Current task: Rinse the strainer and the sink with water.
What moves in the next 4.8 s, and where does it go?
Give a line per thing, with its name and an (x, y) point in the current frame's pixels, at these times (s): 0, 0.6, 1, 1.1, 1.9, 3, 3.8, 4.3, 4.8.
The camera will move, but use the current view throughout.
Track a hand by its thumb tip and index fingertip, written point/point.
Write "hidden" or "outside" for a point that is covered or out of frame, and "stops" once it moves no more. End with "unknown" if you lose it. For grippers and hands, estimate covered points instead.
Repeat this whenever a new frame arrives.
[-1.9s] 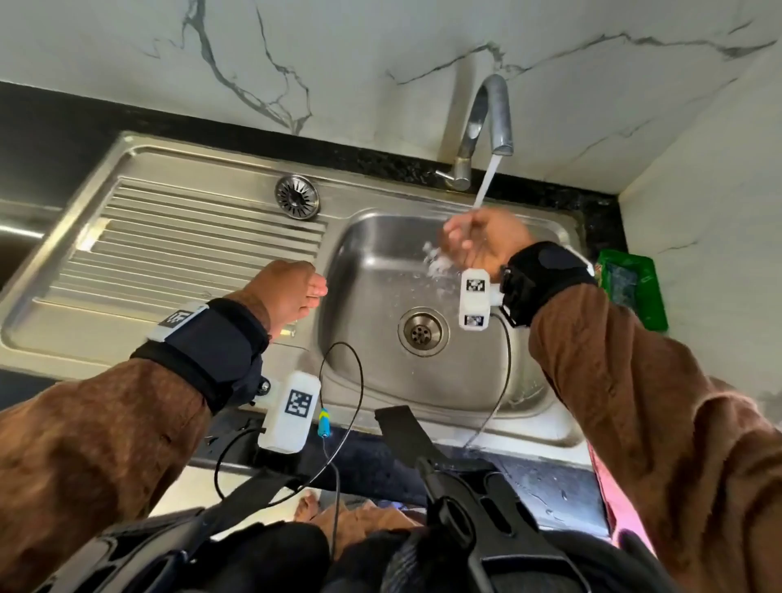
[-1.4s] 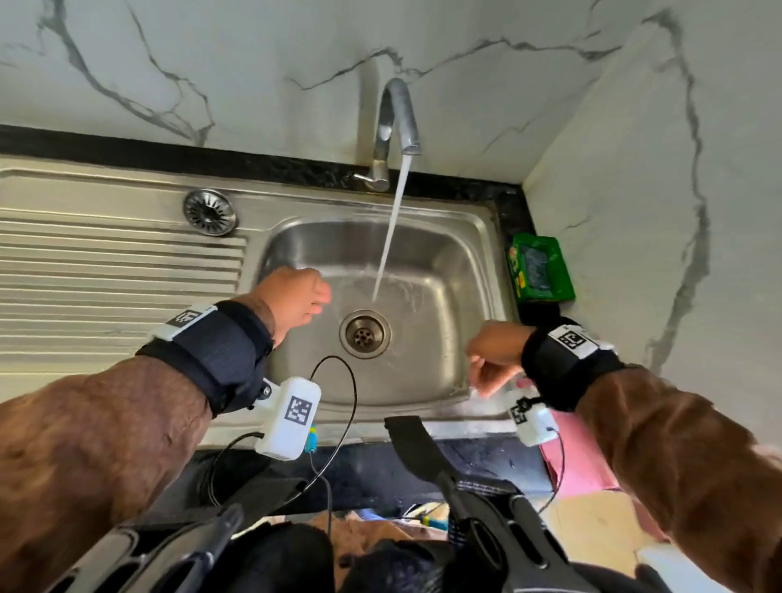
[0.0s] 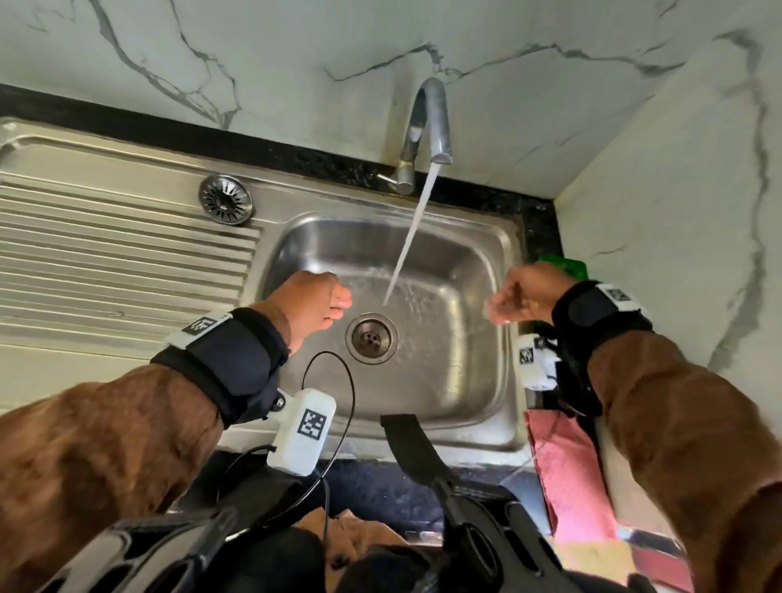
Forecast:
chrome faucet lever: (387, 178) (387, 178) (387, 178) (387, 178) (387, 178) (387, 178) (387, 179) (404, 173) (405, 179)
left hand: (333, 285)/(349, 300) (338, 284)/(362, 300) (276, 287)/(297, 303) (275, 287)/(297, 302) (311, 304)/(321, 321) (358, 195)/(363, 186) (364, 186)/(380, 186) (401, 173)/(408, 170) (376, 218)/(393, 204)
right hand: (504, 286)/(498, 292) (477, 272)/(461, 283) (407, 219)/(404, 210) (419, 233)/(415, 228) (455, 327)/(434, 335) (437, 294)/(423, 276) (425, 314)/(414, 298) (438, 321)/(425, 300) (439, 313)/(424, 295)

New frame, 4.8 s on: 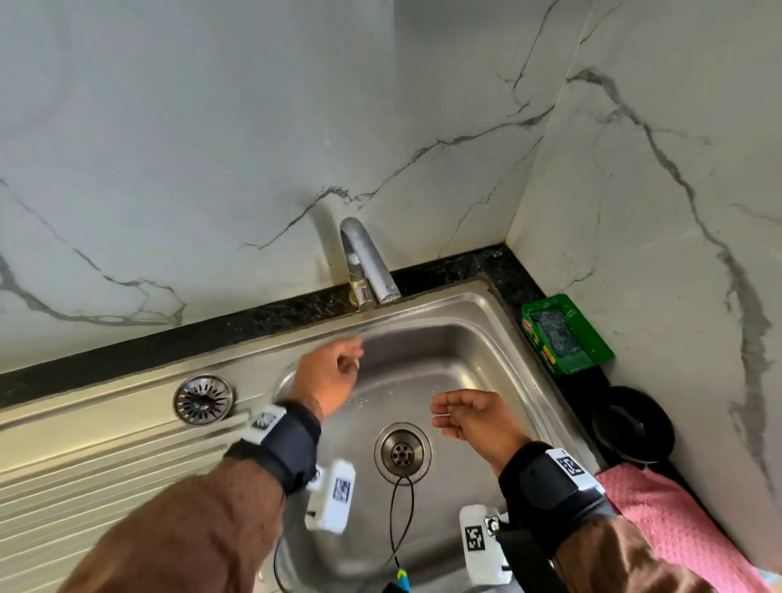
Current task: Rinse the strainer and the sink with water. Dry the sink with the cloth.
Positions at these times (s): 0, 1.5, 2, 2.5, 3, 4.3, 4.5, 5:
pink cloth: (672, 526) (672, 526) (638, 504) (631, 491) (628, 490) (437, 495) (388, 488) (418, 462)
left hand: (354, 356)/(363, 333) (430, 535)/(411, 439) (549, 532)/(558, 472) (587, 558)/(588, 508) (578, 558)/(588, 515) (401, 505)/(410, 521) (344, 479)/(321, 526) (374, 430)/(378, 420)
right hand: (458, 418)/(434, 407) (468, 494)/(455, 463) (694, 542)/(676, 521) (672, 568)/(674, 573) (685, 573)/(678, 562) (480, 476)/(471, 447) (448, 485)/(436, 440) (422, 481)/(410, 465)

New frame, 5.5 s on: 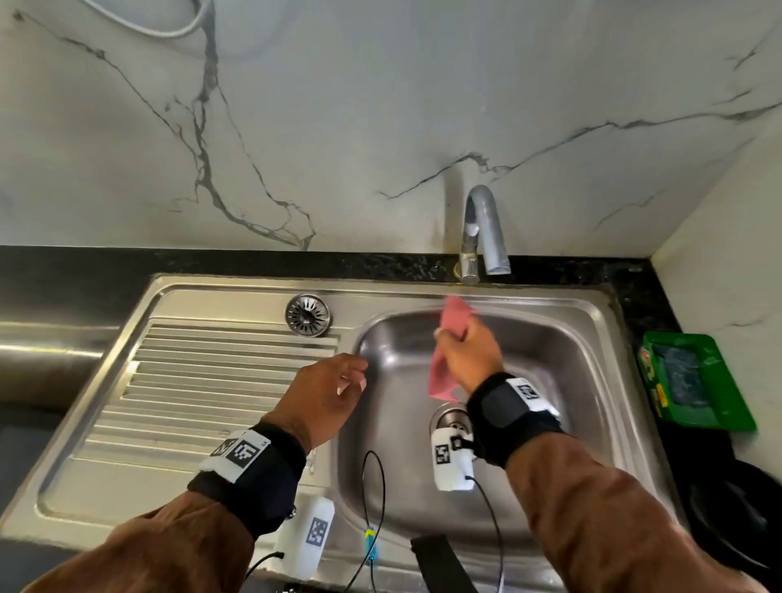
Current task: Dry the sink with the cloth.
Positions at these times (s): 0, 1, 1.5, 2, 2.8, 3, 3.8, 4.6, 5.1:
pink cloth: (450, 346) (327, 404) (325, 469) (358, 528) (395, 549) (537, 564) (581, 537) (620, 443) (584, 313)
left hand: (357, 380)/(368, 366) (282, 385)/(304, 369) (281, 420)/(303, 402) (322, 468)/(351, 454) (352, 477)/(393, 468) (388, 484)/(427, 475) (432, 457)/(470, 449) (464, 419)/(498, 406) (422, 374)/(449, 360)
right hand: (435, 334)/(442, 338) (327, 422)/(334, 402) (326, 477)/(339, 449) (377, 541)/(379, 527) (404, 553)/(400, 547) (519, 560)/(537, 550) (567, 552)/(572, 536) (583, 499)/(613, 460) (540, 331)/(561, 314)

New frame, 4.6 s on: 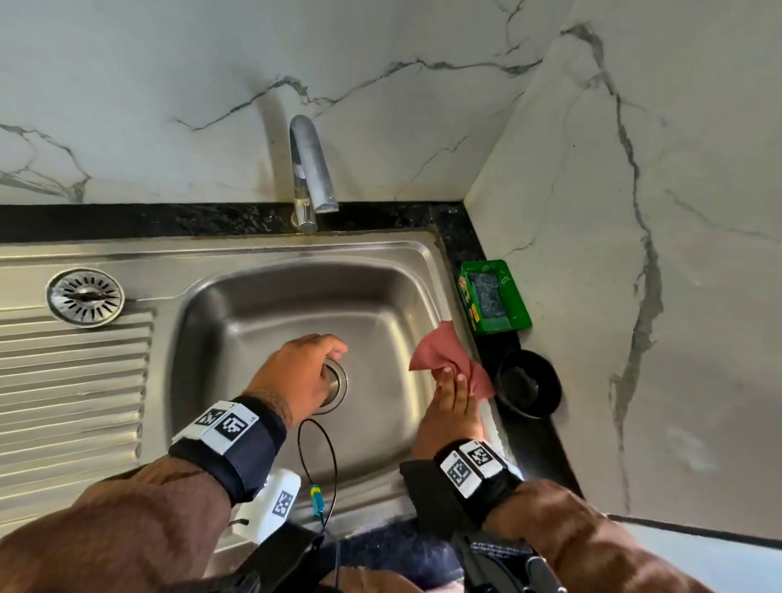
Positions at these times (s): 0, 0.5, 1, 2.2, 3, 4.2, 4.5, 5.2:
pink cloth: (450, 358) (416, 253) (313, 247) (211, 360) (211, 336) (182, 415) (201, 465) (263, 486)
left hand: (315, 369)/(347, 350) (265, 334)/(294, 314) (193, 319)/(211, 298) (151, 420)/(157, 337) (138, 420)/(153, 329) (150, 406)/(155, 324) (154, 397)/(156, 329) (176, 536)/(162, 426)
right hand: (427, 412)/(446, 373) (382, 274)/(399, 256) (287, 273)/(282, 264) (232, 340)/(220, 331) (224, 318)/(220, 306) (161, 352)/(144, 411) (190, 416)/(202, 460) (266, 483)/(266, 485)

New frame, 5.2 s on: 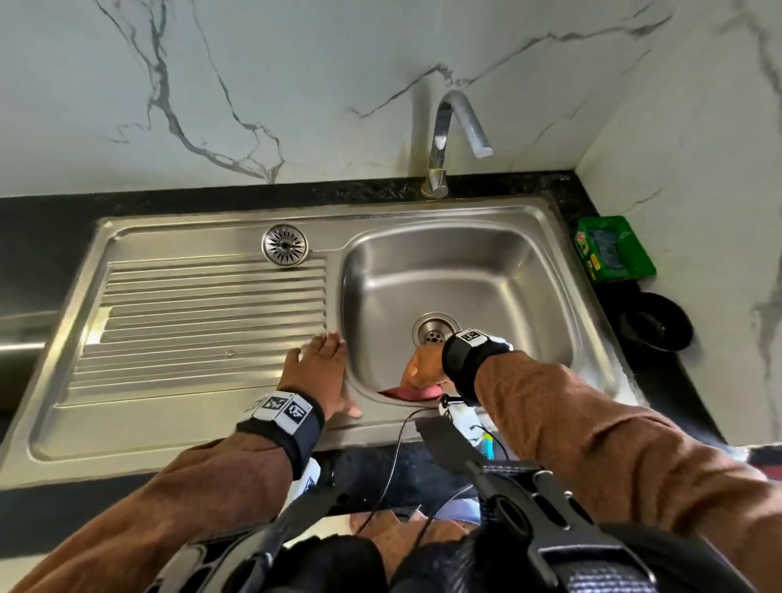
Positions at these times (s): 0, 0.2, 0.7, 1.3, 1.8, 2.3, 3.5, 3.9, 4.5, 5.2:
pink cloth: (412, 393) (456, 397) (478, 400) (433, 402) (398, 407) (370, 428) (544, 389) (405, 414) (352, 294) (354, 260)
left hand: (357, 412)/(341, 335) (360, 418)/(343, 340) (359, 419)/(343, 338) (360, 411)/(341, 349) (357, 410)/(341, 353) (344, 399)/(345, 353) (361, 410)/(342, 350) (361, 417)/(333, 317) (365, 405)/(336, 298) (369, 397)/(337, 294)
right hand: (415, 388)/(413, 394) (454, 388)/(464, 400) (468, 392)/(481, 391) (432, 395)/(445, 404) (412, 410)/(402, 405) (390, 472)/(365, 446) (527, 407)/(515, 395) (395, 397)/(418, 410) (353, 285)/(349, 284) (354, 244)/(357, 240)

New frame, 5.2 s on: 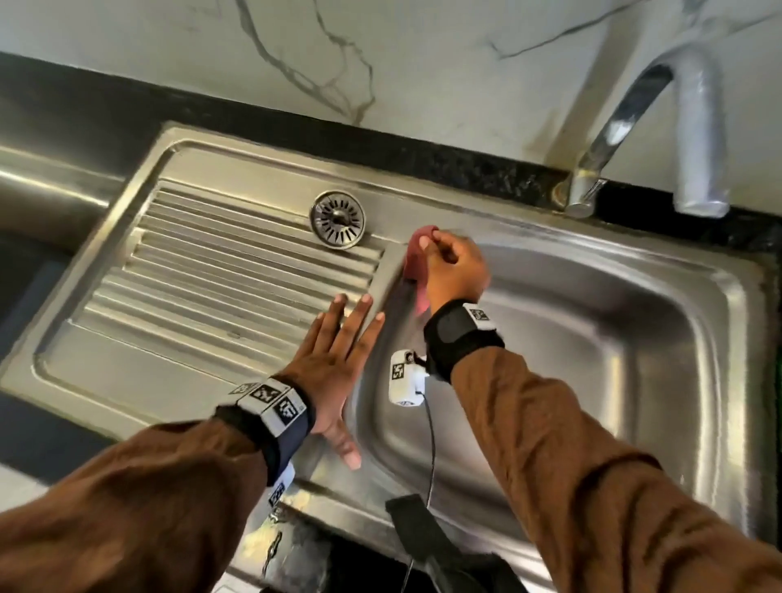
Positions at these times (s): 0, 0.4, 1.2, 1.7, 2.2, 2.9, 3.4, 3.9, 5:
pink cloth: (419, 263) (384, 379) (599, 542) (673, 572) (682, 513) (639, 380) (612, 478) (566, 307) (601, 344)
left hand: (358, 467)/(373, 311) (360, 468)/(367, 311) (355, 473)/(374, 315) outside/(674, 583) (666, 514)/(675, 516) (651, 388)/(642, 384) (598, 471)/(584, 464) (571, 344)/(574, 337) (454, 255)/(497, 222)
right hand: (426, 242)/(433, 237) (375, 355)/(380, 350) (589, 553)/(573, 545) outside/(674, 574) outside/(678, 566) (692, 581)/(673, 552) (674, 569)/(660, 547) (671, 570)/(660, 549) (626, 340)/(624, 332)

